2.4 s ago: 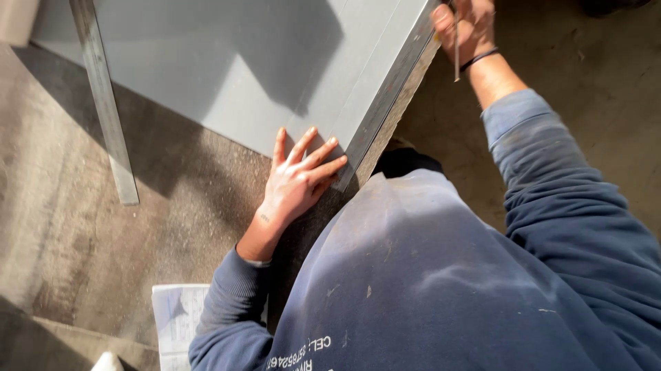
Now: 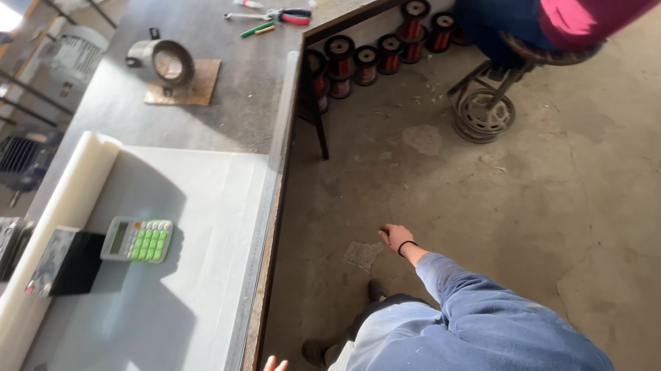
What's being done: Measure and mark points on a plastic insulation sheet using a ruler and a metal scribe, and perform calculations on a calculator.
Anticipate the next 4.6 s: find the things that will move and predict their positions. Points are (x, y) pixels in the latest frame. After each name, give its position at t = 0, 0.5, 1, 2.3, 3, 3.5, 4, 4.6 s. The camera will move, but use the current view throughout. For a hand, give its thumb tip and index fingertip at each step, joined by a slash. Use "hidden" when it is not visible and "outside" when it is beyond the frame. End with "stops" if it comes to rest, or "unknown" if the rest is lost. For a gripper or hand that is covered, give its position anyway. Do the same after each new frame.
long steel ruler: (264, 222) (264, 222) (264, 222) (308, 286) (312, 336) (314, 346) (317, 350) (317, 332)
right hand: (378, 233)/(380, 232) (315, 229)/(314, 220) (355, 252)/(350, 247) (309, 344)/(307, 345) (318, 357)/(313, 347) (316, 358)/(312, 348) (318, 355)/(315, 343) (321, 362)/(318, 343)

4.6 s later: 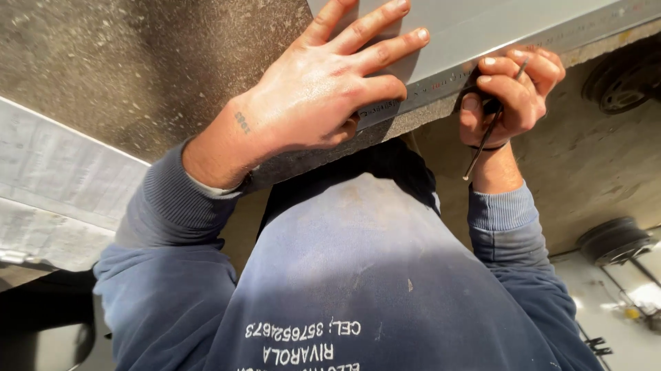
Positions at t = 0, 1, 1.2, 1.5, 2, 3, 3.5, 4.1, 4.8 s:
thin metal scribe: (494, 122) (470, 196) (467, 188) (478, 184) (477, 186) (468, 191) (454, 187) outside outside
long steel ruler: (485, 64) (511, 72) (508, 71) (498, 75) (501, 70) (498, 81) (591, 51) (629, 14) outside
left hand: (350, 116)/(384, 96) (363, 155)/(389, 127) (358, 151)/(386, 123) (357, 142)/(373, 129) (366, 136)/(374, 126) (382, 142)/(395, 129) (349, 140)/(400, 126) (338, 127)/(401, 101) (338, 116)/(404, 97)
right hand: (462, 106)/(483, 83) (415, 197)/(416, 152) (396, 157)/(411, 144) (402, 152)/(424, 150) (400, 143)/(423, 156) (393, 145)/(417, 155) (383, 150)/(404, 158) outside outside

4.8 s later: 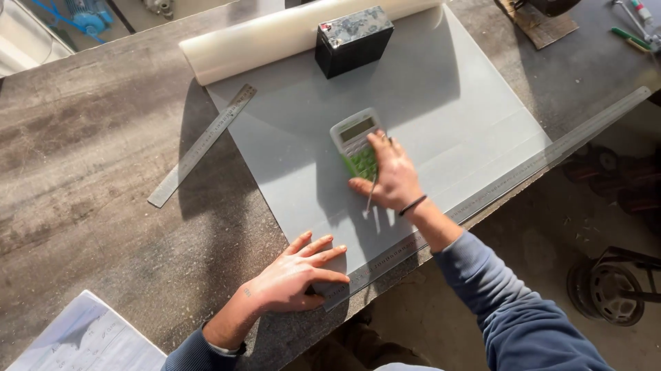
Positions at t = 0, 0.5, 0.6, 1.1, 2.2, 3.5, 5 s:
thin metal scribe: (374, 185) (380, 210) (394, 217) (381, 244) (379, 270) (378, 270) (375, 273)
white calculator with green keys: (362, 147) (351, 193) stops
long steel ruler: (496, 192) (479, 178) (479, 178) (443, 206) (385, 270) (386, 269) (381, 275)
left hand: (315, 304)/(345, 281) (319, 297)/(350, 268) (318, 297)/(349, 267) (309, 298)/(337, 270) (310, 297)/(329, 284) stops
right hand: (351, 180)/(374, 132) (354, 213)/(364, 172) (369, 214)/(377, 182) (360, 229)/(365, 214) (359, 266)/(363, 263) (358, 268)/(361, 266) (353, 268)/(356, 266)

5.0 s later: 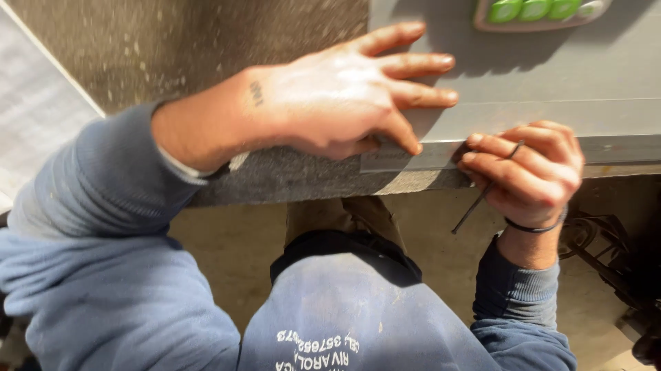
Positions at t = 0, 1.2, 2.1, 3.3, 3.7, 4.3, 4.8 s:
thin metal scribe: (486, 189) (515, 160) (545, 120) (550, 116) (546, 124) (529, 140) (536, 133)
long steel ruler: (449, 155) (622, 157) stops
left hand: (372, 149)/(407, 155) (399, 158)/(423, 146) (376, 167)/(428, 149) (388, 163)/(432, 140) (400, 159)/(436, 139) (376, 174)/(432, 152) (381, 171)/(436, 148)
right hand: (459, 154)/(467, 155) (483, 120)/(501, 110) (522, 69)/(545, 58) (510, 82)/(532, 63) (506, 97)/(527, 76) stops

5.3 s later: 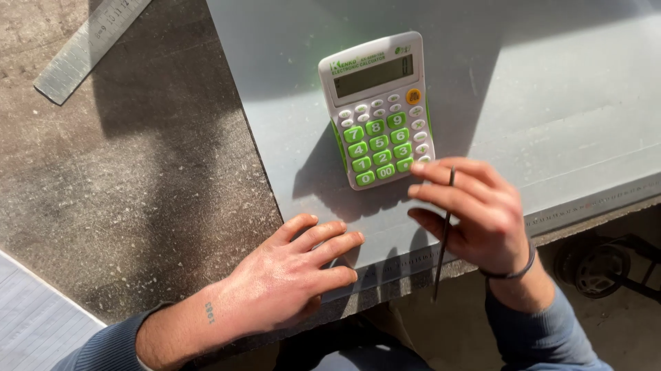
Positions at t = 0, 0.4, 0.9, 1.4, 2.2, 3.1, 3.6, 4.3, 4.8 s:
thin metal scribe: (444, 233) (425, 172) (426, 165) (403, 224) (426, 224) (377, 218) (441, 356) (401, 366) (398, 361)
long steel ruler: (553, 216) (553, 216) (553, 216) (553, 216) (553, 216) (553, 216) (460, 253) (450, 256) (459, 255)
left hand: (313, 302)/(348, 273) (315, 291)/(345, 275) (315, 291)/(345, 275) (314, 292)/(345, 274) (314, 298)/(347, 277) (322, 302)/(350, 286) (333, 293)/(344, 281) (349, 297)/(352, 281) (332, 292)/(345, 276)
right hand: (410, 200)/(415, 178) (386, 157)/(409, 114) (391, 148)/(414, 120) (367, 202)/(386, 182) (381, 200)/(412, 181) (339, 211)/(367, 186) (372, 327)/(379, 309) (354, 306)/(366, 319) (359, 304)/(369, 318)

